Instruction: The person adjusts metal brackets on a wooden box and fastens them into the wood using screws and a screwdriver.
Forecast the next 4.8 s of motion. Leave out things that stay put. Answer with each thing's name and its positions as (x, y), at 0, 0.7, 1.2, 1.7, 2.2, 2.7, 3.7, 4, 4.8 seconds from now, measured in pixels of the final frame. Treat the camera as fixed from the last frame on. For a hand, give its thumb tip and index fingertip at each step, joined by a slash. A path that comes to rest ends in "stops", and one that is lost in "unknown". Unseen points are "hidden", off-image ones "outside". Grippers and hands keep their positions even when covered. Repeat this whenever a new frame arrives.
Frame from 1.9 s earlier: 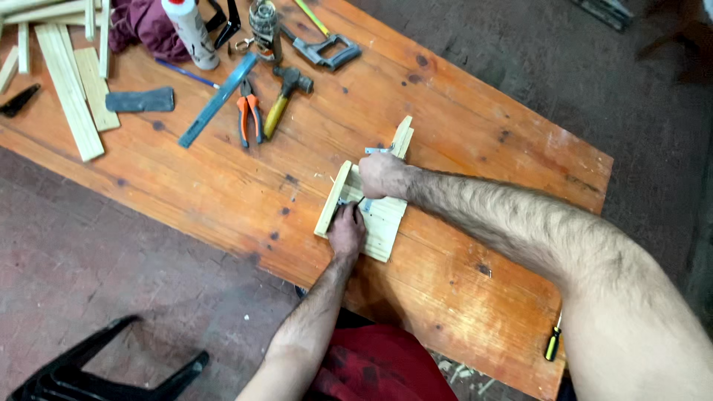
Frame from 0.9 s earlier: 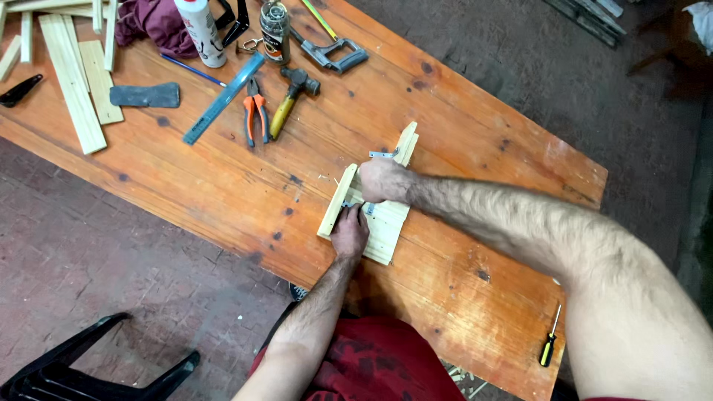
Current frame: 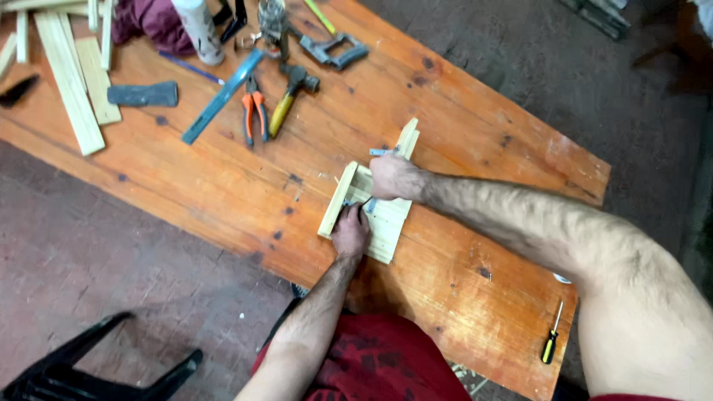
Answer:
long screwdriver with black handle: (373, 194) (373, 198) (370, 197) (366, 199) (366, 200) (372, 199) (372, 199) (380, 203) (609, 264)
left hand: (362, 210)/(361, 203) (362, 214)/(358, 209) (361, 212)/(358, 208) (359, 213)/(359, 208) (359, 213)/(359, 205) (360, 212)/(361, 204) (361, 213)/(360, 205) (364, 213)/(363, 204) (478, 266)/(476, 261)
right hand: (383, 179)/(385, 177) (386, 198)/(386, 199) (383, 193)/(383, 194) (379, 196)/(375, 196) (376, 193)/(377, 198) (387, 200)/(385, 198) (377, 196)/(378, 191) (386, 203)/(394, 204) (615, 270)/(611, 266)

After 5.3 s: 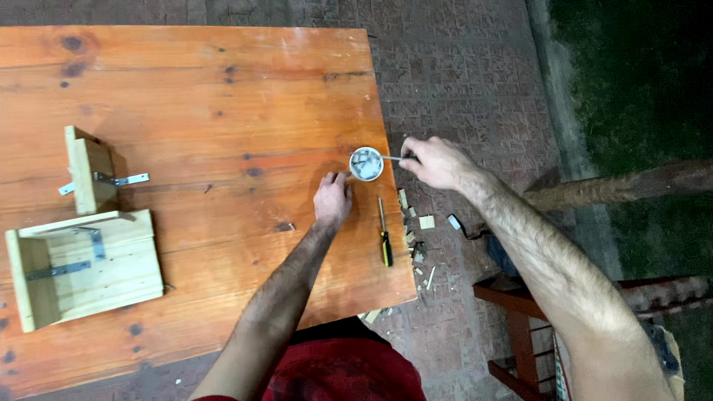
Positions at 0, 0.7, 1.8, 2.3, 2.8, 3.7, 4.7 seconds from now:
long screwdriver with black handle: (401, 159) (423, 150) (319, 159) (128, 221) (66, 238) (52, 229) (39, 237)
small dark screw: hidden hidden (281, 196) (104, 282) (68, 268) (62, 274) (60, 267)
left hand: (347, 188)/(350, 177) (363, 171)/(369, 164) (293, 195)/(292, 187) (113, 272)/(100, 271) (76, 270)/(69, 264) (67, 276)/(67, 270) (70, 271)/(62, 263)
right hand: (404, 163)/(405, 158) (432, 158)/(432, 151) (329, 160)/(327, 154) (136, 219)/(142, 208) (74, 234)/(81, 224) (62, 229)/(68, 216) (52, 233)/(56, 221)

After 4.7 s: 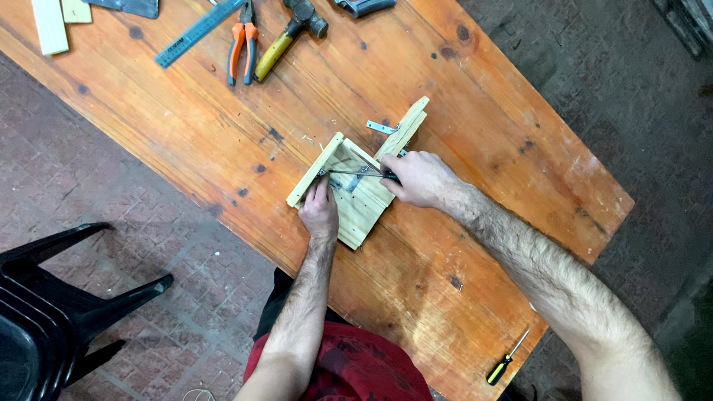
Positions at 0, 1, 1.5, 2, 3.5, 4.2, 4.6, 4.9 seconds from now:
long screwdriver with black handle: (373, 174) (355, 176) (355, 175) (346, 175) (314, 184) (319, 182) (325, 178) (329, 176)
right hand: (386, 183)/(389, 173) (361, 181)/(370, 174) (363, 181)/(370, 170) (356, 178)/(360, 173) (331, 167)/(330, 176) (330, 168)/(333, 180) (331, 180)/(334, 189) (336, 179)/(342, 171)

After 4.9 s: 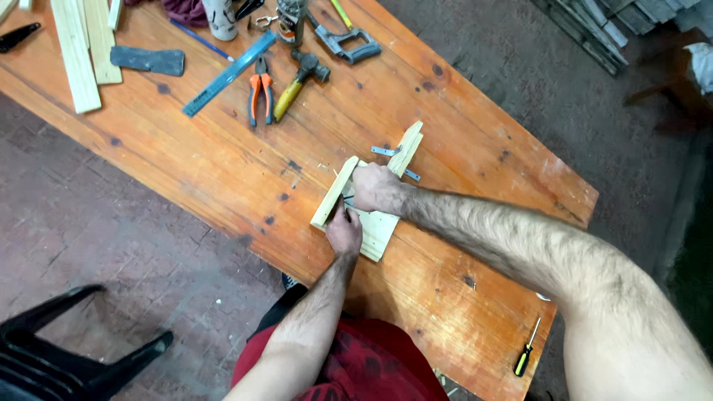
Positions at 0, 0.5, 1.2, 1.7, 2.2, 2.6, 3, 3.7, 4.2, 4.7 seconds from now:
long screwdriver with black handle: (353, 196) (368, 197) (361, 196) (359, 197) (357, 200) (359, 198) (364, 191) (366, 196) (379, 201) (394, 207)
left hand: (348, 209)/(343, 195) (351, 208)/(348, 201) (345, 210)/(346, 204) (351, 212)/(352, 200) (352, 212)/(355, 204) (354, 211)/(357, 201) (358, 208)/(357, 193) (356, 212)/(357, 195) (356, 218)/(357, 219) (354, 214)/(355, 196)
right hand: (360, 197)/(363, 190) (372, 203)/(382, 204) (367, 199)/(372, 198) (361, 202)/(373, 208) (366, 201)/(369, 204) (372, 203)/(378, 208) (372, 185)/(377, 182) (369, 196)/(370, 200) (353, 199)/(355, 202) (395, 215)/(401, 218)

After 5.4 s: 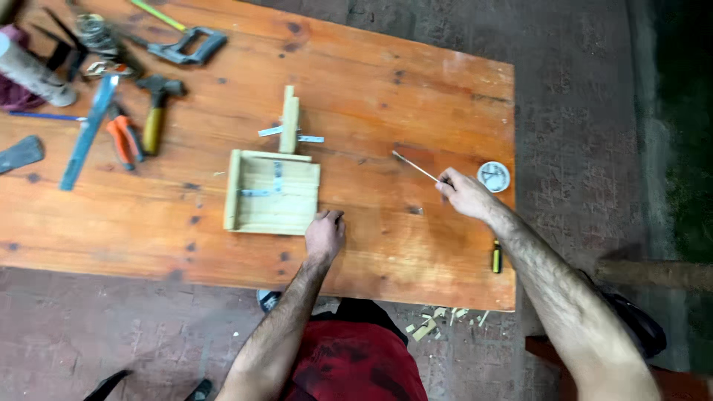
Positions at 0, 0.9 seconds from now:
long screwdriver with black handle: (428, 175) (437, 202)
small dark screw: (338, 216) (377, 193)
left hand: (341, 219)/(342, 214) (379, 196)/(380, 191)
right hand: (440, 186)/(439, 185) (442, 219)/(447, 213)

